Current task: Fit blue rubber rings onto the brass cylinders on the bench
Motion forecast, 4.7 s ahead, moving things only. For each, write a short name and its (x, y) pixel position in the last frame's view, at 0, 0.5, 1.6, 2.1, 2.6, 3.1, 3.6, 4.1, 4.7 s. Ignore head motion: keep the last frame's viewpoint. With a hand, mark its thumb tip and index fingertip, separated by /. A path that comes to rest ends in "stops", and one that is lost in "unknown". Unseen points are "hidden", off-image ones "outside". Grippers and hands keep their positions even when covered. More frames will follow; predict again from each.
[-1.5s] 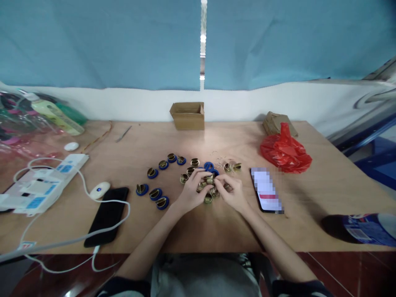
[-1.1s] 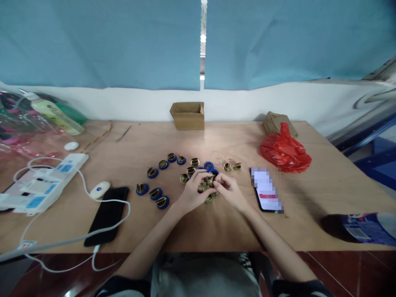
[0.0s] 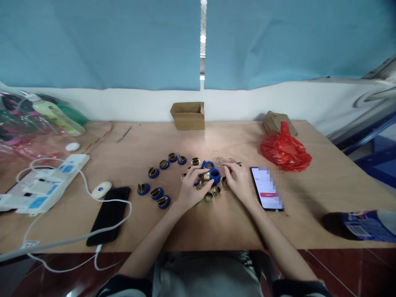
brass cylinder: (206, 177) (205, 179) (174, 165) (183, 169) stops
brass cylinder: (182, 158) (182, 158) (182, 158) (182, 158) (182, 159) (193, 151) (203, 172) (206, 172) (210, 176)
blue rubber ring: (182, 161) (182, 161) (182, 161) (182, 161) (183, 160) (196, 151) (203, 170) (206, 169) (209, 174)
left hand: (210, 179)/(208, 171) (210, 181)/(211, 175) (182, 163)/(178, 160) (182, 164)/(183, 164) (183, 160)/(183, 158) (194, 155)/(193, 148) (210, 175)/(204, 172) (207, 176)/(208, 170) (209, 180)/(209, 175)
right hand: (225, 167)/(221, 167) (220, 157)/(216, 153) (216, 169)/(213, 172) (216, 168)/(214, 171) (220, 165)/(216, 168) (220, 165)/(217, 167) (212, 178)/(213, 171) (213, 178)/(211, 169) (216, 179)/(211, 171)

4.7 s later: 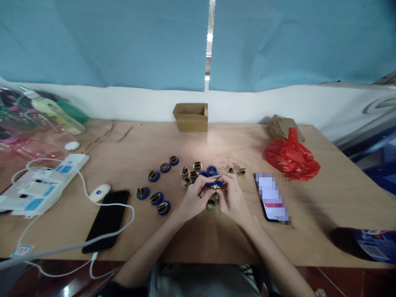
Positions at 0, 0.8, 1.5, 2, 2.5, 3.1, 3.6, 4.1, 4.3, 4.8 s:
brass cylinder: (215, 186) (216, 180) (214, 178) (214, 180) (213, 181) (214, 180) (213, 181) (212, 183) (213, 184) (208, 186)
blue rubber ring: (214, 184) (216, 183) (214, 182) (214, 184) (213, 187) (209, 190) (205, 191) (203, 193) (204, 193) (206, 196)
left hand: (213, 188)/(213, 183) (211, 188)/(214, 178) (219, 194)/(208, 180) (219, 195)/(208, 183) (215, 193)/(206, 184) (209, 185)/(207, 184) (212, 182)/(214, 175) (210, 182)/(217, 177) (211, 183)/(217, 177) (213, 187)/(219, 182)
right hand: (220, 188)/(215, 179) (219, 186)/(220, 181) (219, 184)/(219, 180) (219, 185)/(219, 187) (220, 190)/(219, 191) (218, 183)/(218, 181) (216, 187)/(214, 187) (213, 190)/(213, 190) (213, 189)/(216, 193) (214, 191)/(221, 200)

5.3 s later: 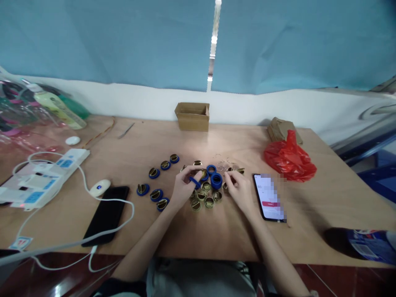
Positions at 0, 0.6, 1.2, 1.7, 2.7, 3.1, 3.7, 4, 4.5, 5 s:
brass cylinder: (192, 174) (194, 170) (174, 168) (172, 166) (185, 176) (187, 171) (190, 165) stops
blue rubber ring: (195, 181) (195, 179) (177, 173) (177, 168) (191, 183) (197, 181) (195, 185) (195, 185) hidden hidden
brass cylinder: (174, 158) (174, 158) (174, 158) (174, 158) (174, 158) (174, 158) (175, 157) (176, 156) (213, 176) (217, 179)
blue rubber ring: (174, 160) (174, 160) (174, 160) (174, 160) (174, 160) (174, 160) (176, 158) (177, 158) (214, 172) (217, 176)
left hand: (202, 171)/(203, 169) (196, 171)/(197, 162) (176, 173)/(176, 165) (174, 166)/(176, 164) (188, 186)/(189, 184) (202, 171)/(204, 172) (179, 158)/(178, 154) (178, 159)/(178, 157) (217, 175)/(212, 171) (217, 181)/(220, 174)
right hand: (225, 174)/(224, 181) (227, 161)/(224, 161) (227, 170)/(222, 172) (225, 173)/(221, 174) (227, 174)/(222, 173) (226, 174)/(222, 174) (226, 175)/(222, 174) (226, 175)/(222, 175) (216, 186)/(222, 171) (220, 182)/(223, 173)

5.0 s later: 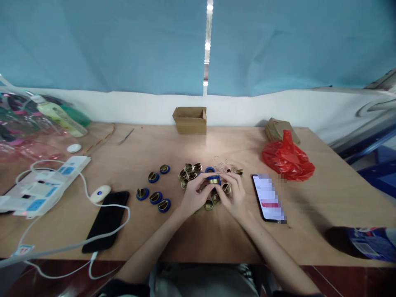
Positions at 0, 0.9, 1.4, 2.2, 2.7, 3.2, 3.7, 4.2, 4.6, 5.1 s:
brass cylinder: (213, 181) (213, 184) (212, 179) (211, 177) (227, 170) (228, 171) (225, 169) (215, 175) (217, 180) (217, 180)
blue rubber ring: (213, 178) (213, 181) (212, 182) (212, 183) (199, 177) (210, 177) (207, 176) hidden hidden hidden
left hand: (214, 184)/(217, 176) (212, 185)/(217, 176) (206, 182)/(208, 178) (207, 184)/(207, 180) (204, 174)/(206, 173) (214, 176)/(215, 177) (214, 172)/(217, 169) (212, 172)/(214, 168) (220, 185)/(219, 177) (219, 184)/(220, 177)
right hand: (218, 184)/(220, 175) (218, 184)/(218, 181) (216, 185)/(217, 180) (213, 185)/(216, 185) (231, 174)/(229, 167) (231, 174)/(229, 169) (227, 178)/(223, 174) (217, 191)/(210, 187) (223, 180)/(223, 181) (223, 180)/(225, 180)

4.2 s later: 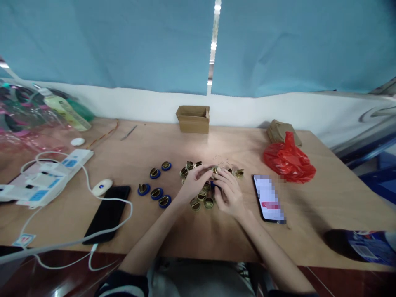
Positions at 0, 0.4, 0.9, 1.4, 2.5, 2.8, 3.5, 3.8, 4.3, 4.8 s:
brass cylinder: (217, 172) (218, 178) (219, 178) (218, 177) (217, 181) (209, 172) (173, 181) (177, 180) stops
brass cylinder: (166, 165) (166, 165) (166, 165) (166, 165) (166, 165) (166, 165) (166, 165) (166, 165) (170, 158) (208, 179)
blue rubber ring: (166, 167) (166, 167) (166, 167) (166, 167) (166, 167) (166, 167) (166, 167) (166, 167) (172, 161) (208, 175)
left hand: (213, 170)/(215, 166) (221, 183)/(220, 175) (220, 182)/(221, 175) (221, 181)/(220, 174) (219, 185)/(227, 174) (212, 176)/(213, 164) (175, 184)/(175, 181) (176, 172)/(176, 169) (174, 163)/(173, 157) (212, 178)/(209, 177)
right hand: (218, 189)/(211, 185) (224, 178)/(224, 179) (224, 178)/(226, 178) (226, 178)/(226, 177) (219, 179)/(225, 188) (227, 173)/(231, 186) (228, 157)/(226, 160) (229, 165)/(228, 169) (230, 174)/(227, 176) (211, 189)/(215, 174)

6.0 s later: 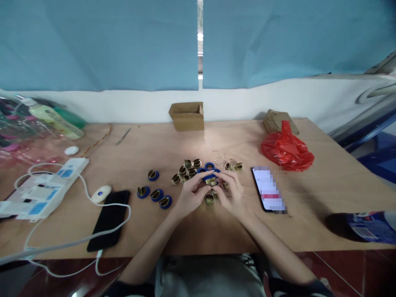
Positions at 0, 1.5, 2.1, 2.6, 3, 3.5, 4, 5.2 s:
brass cylinder: (210, 180) (206, 174) (211, 178) (228, 163) (225, 168) (216, 173) (211, 177) hidden
blue rubber ring: (210, 176) (207, 178) (207, 177) (194, 170) (201, 172) stops
left hand: (211, 186)/(213, 172) (208, 183)/(209, 170) (210, 185)/(209, 171) (199, 172)/(197, 161) (205, 176)/(205, 164) (211, 175)/(216, 164) (215, 183)/(218, 173) unknown
right hand: (216, 185)/(215, 173) (215, 183)/(213, 178) (211, 180)/(218, 183) (231, 166)/(239, 171) (221, 171)/(231, 176) (216, 178)/(222, 182) (214, 180)/(220, 188) (221, 157)/(219, 158)

